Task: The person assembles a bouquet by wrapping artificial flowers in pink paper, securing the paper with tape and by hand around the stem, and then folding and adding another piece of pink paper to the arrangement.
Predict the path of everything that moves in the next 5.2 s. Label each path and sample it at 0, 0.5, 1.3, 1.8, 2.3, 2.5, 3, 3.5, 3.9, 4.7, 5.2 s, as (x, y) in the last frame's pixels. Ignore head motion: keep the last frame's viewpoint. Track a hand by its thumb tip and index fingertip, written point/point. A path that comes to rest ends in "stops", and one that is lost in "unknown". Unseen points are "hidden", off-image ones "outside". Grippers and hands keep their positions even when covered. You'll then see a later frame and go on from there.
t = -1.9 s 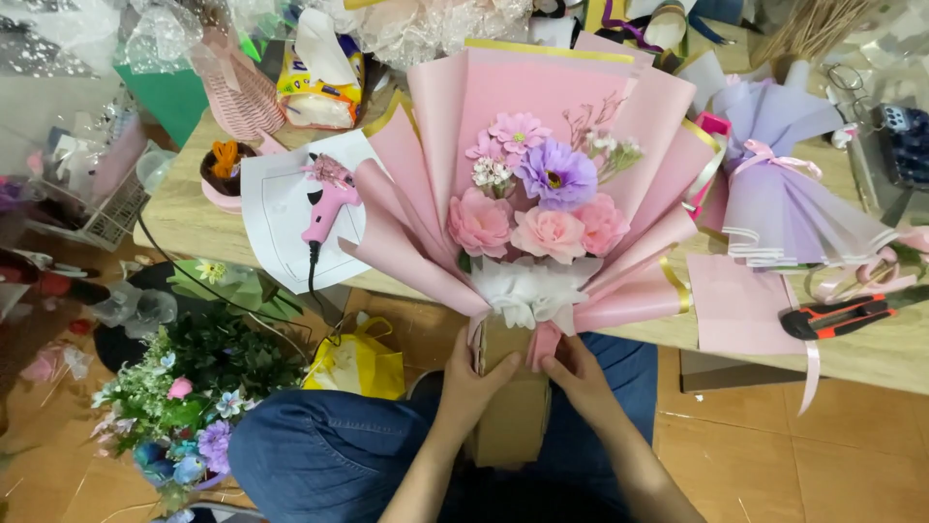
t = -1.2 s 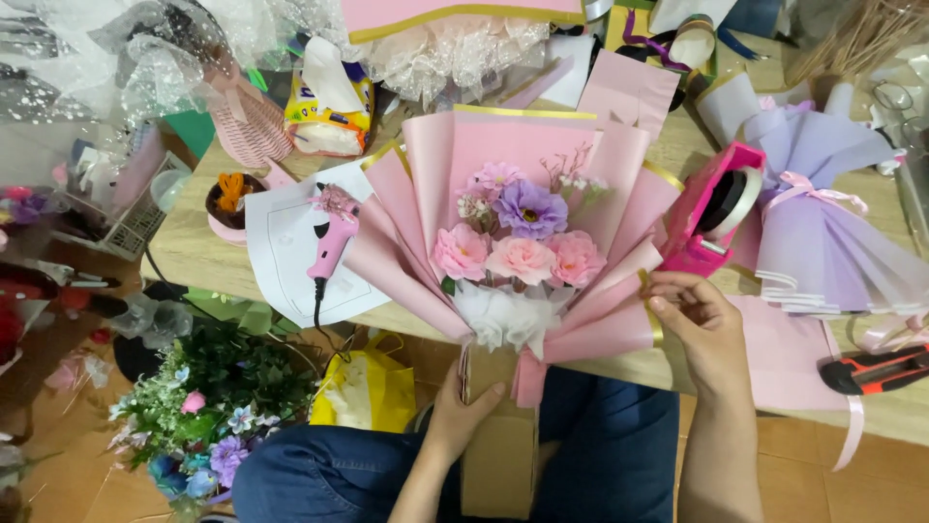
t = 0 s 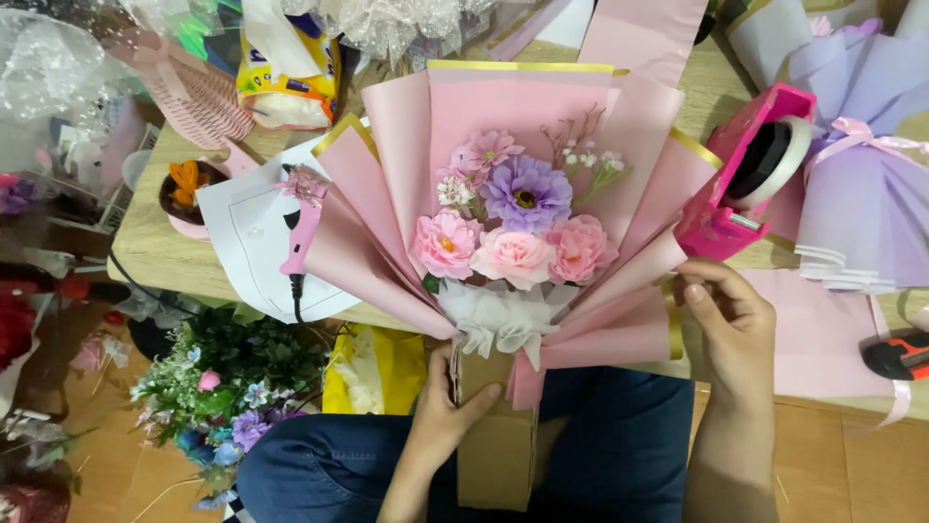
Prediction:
pink paper-wrapped flower bouquet: (508, 261) (516, 247) (513, 213) (543, 205) (531, 209) stops
strip of clear tape: hidden hidden hidden hidden hidden hidden (755, 306) (756, 342) (750, 371) (720, 364) (704, 360)
left hand: (497, 389)/(467, 348) (479, 368)/(471, 343) (482, 325)/(425, 281) (644, 330)/(646, 279) (736, 293)/(725, 281) (722, 274)/(713, 281) (715, 295)/(717, 293) (707, 289)/(715, 292) (766, 397)/(759, 381) (712, 382)/(699, 391) (725, 394)/(713, 409)
right hand: (689, 286)/(683, 269) (723, 277)/(697, 268) (777, 275)/(800, 264) (725, 253)/(748, 238) (759, 261)/(743, 294) (763, 259)/(751, 280) (746, 326)/(754, 356) (744, 379)/(734, 418) (731, 386)/(703, 415) (691, 360)/(676, 342) (709, 290)/(684, 305)

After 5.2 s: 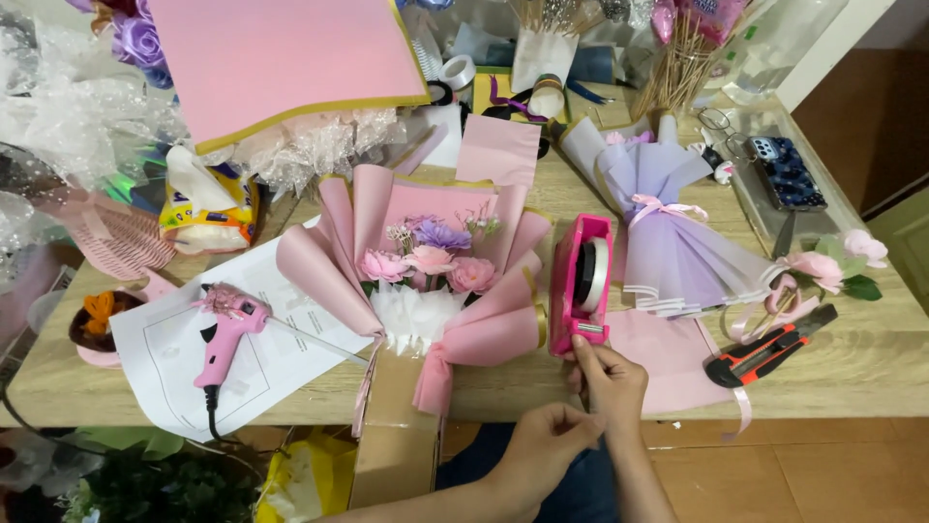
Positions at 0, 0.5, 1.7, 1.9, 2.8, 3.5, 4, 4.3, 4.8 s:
pink paper-wrapped flower bouquet: (421, 291) (421, 291) (421, 291) (421, 291) (430, 293) (427, 294) (430, 293) (425, 296) (425, 317)
strip of clear tape: (585, 395) (582, 396) (563, 391) (560, 397) (471, 419) (461, 417) (432, 389) (429, 390) hidden
left hand: (602, 420)/(597, 435) (587, 426)/(583, 442) (553, 422)/(551, 436) (556, 431)/(553, 446) (437, 425)/(431, 426) (420, 421)/(412, 425) (411, 379)/(414, 384) (402, 382)/(406, 384) (378, 409)/(385, 407)
right hand: (578, 337)/(565, 353) (575, 335)/(568, 363) (589, 345)/(577, 358) (577, 349)/(567, 369) (519, 406)/(519, 387) (505, 416)/(503, 411) (489, 380)/(475, 387) (483, 374)/(458, 371) (481, 379)/(470, 372)

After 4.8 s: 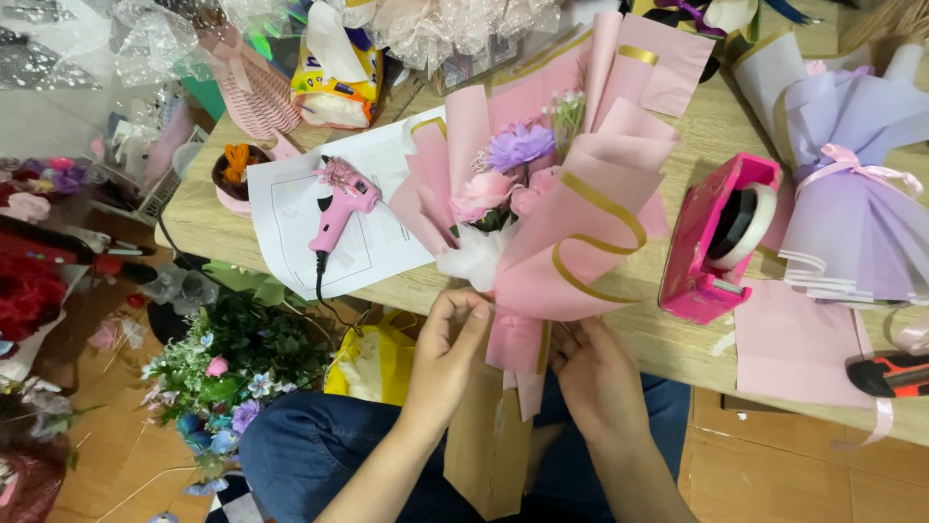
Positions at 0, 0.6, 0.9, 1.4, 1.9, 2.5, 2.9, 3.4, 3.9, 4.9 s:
pink paper-wrapped flower bouquet: (534, 232) (536, 230) (534, 230) (542, 231) (537, 229) (532, 244) (536, 239) (541, 238) (555, 246) (549, 245)
left hand: (482, 309)/(488, 309) (476, 310)/(480, 317) (478, 304)/(482, 305) (477, 300)/(484, 302) (472, 298)/(479, 299) (477, 311)/(479, 320) (478, 312)/(481, 320) (480, 309)/(484, 315) (491, 309)/(493, 311) (514, 306)/(508, 311)
right hand: (585, 308)/(573, 298) (577, 300)/(571, 288) (579, 297)/(571, 285) (580, 293)/(572, 278) (572, 299)/(570, 289) (568, 302)/(570, 299) (569, 307)/(571, 308) (573, 298)/(572, 297) (594, 324)/(589, 321) (547, 335)/(575, 305)

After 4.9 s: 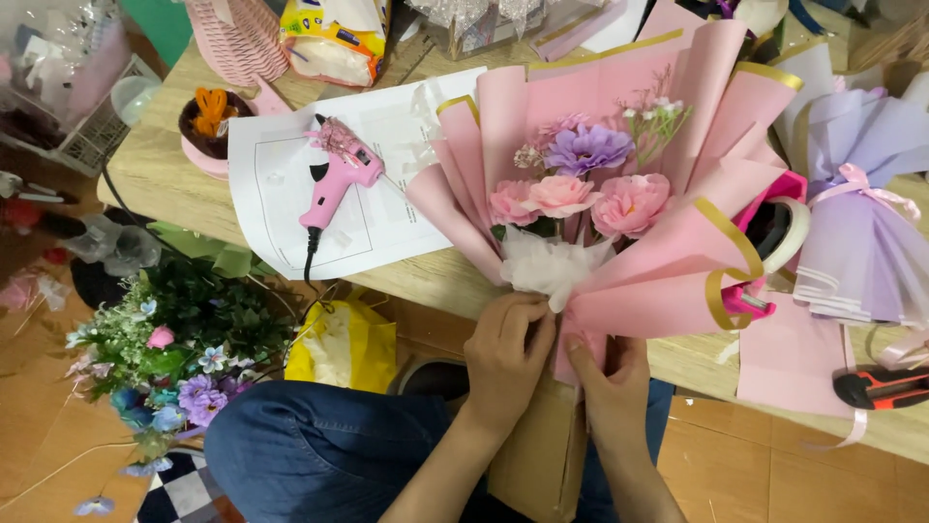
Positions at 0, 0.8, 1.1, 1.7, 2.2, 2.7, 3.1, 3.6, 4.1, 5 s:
pink paper-wrapped flower bouquet: (569, 240) (589, 234) (587, 237) (594, 242) (526, 258) (506, 238) (495, 255) (466, 316) (544, 355) (564, 345)
left hand: (547, 308)/(542, 313) (562, 311)/(570, 311) (569, 334)/(574, 312) (530, 351)/(552, 324) (474, 363)/(439, 305) (462, 337)/(441, 292) (473, 361)/(441, 306) (485, 418)/(459, 355) (523, 471)/(521, 436) (538, 449)/(528, 403)
right hand: (571, 338)/(598, 306) (582, 338)/(600, 313) (582, 345)/(604, 322) (579, 327)/(581, 321) (561, 350)/(547, 376) (510, 328)/(517, 329) (491, 337)/(505, 375) (631, 425)/(634, 386) (711, 437)/(712, 395) (737, 414)/(723, 382)

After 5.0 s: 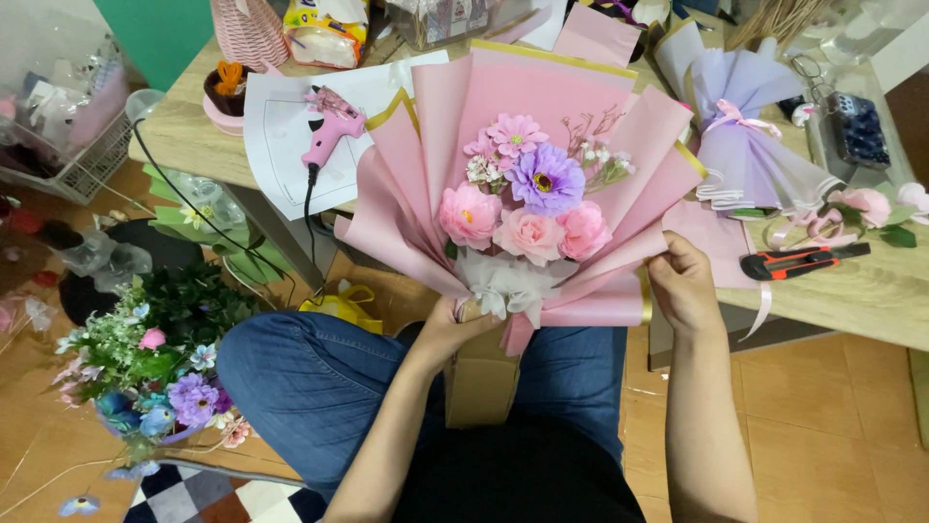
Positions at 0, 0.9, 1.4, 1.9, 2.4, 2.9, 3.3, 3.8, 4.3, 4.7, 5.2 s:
pink paper-wrapped flower bouquet: (520, 232) (527, 232) (529, 238) (519, 237) (517, 236) (528, 235) (533, 235) (548, 235) (527, 239) (515, 249) (507, 251)
left hand: (507, 320)/(497, 294) (507, 314)/(493, 270) (435, 229)/(426, 209) (399, 190)/(380, 161) (391, 196)/(373, 158) (405, 196)/(378, 152) (399, 196)/(375, 143) (325, 210)/(270, 162) (397, 231)/(408, 220) (416, 299)/(419, 262) (383, 179)/(361, 160)
right hand: (652, 258)/(643, 246) (525, 312)/(527, 296) (531, 317)/(538, 297) (522, 311)/(534, 287) (521, 312)/(540, 280) (529, 313)/(547, 283) (533, 312)/(544, 292) (536, 310)/(557, 287) (528, 313)/(551, 287) (520, 321)/(538, 292) (523, 324)/(527, 303)

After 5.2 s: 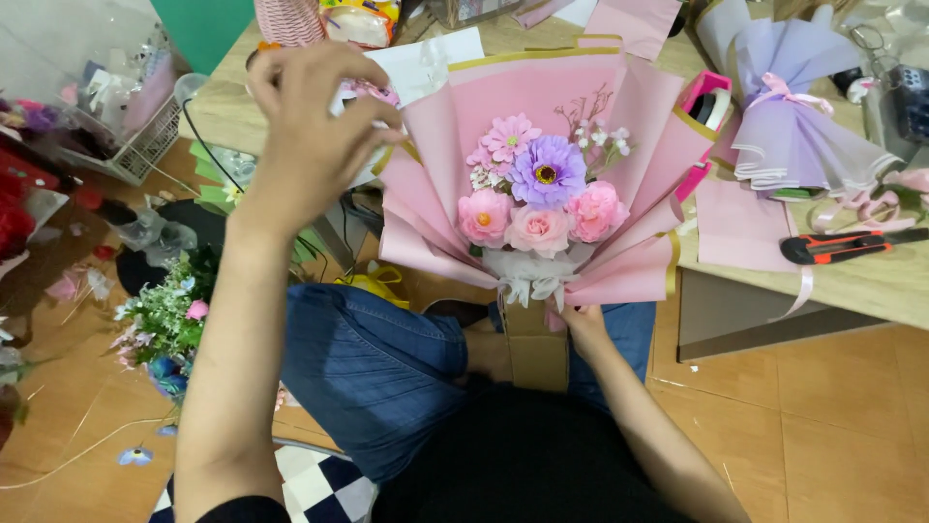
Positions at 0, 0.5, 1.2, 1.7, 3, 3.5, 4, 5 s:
pink paper-wrapped flower bouquet: (534, 227) (534, 221) (553, 201) (567, 202) (580, 214) (582, 222) (472, 173) (414, 146)
gold-edged pink paper sheet: hidden hidden hidden hidden hidden hidden (628, 106) (597, 133)
left hand: (415, 135)/(394, 117) (392, 218)/(394, 190) (246, 224)/(258, 204) (540, 299)/(515, 259) (539, 330)/(523, 294) (549, 341)/(528, 303) (464, 296)/(454, 270) (408, 276)/(398, 251)
right hand: (548, 299)/(553, 280) (548, 295)/(555, 273) (553, 270)/(571, 244) (562, 279)/(564, 284) (568, 280)/(570, 307) (564, 299)/(561, 310) (684, 295)/(676, 297) (557, 208)/(588, 173)

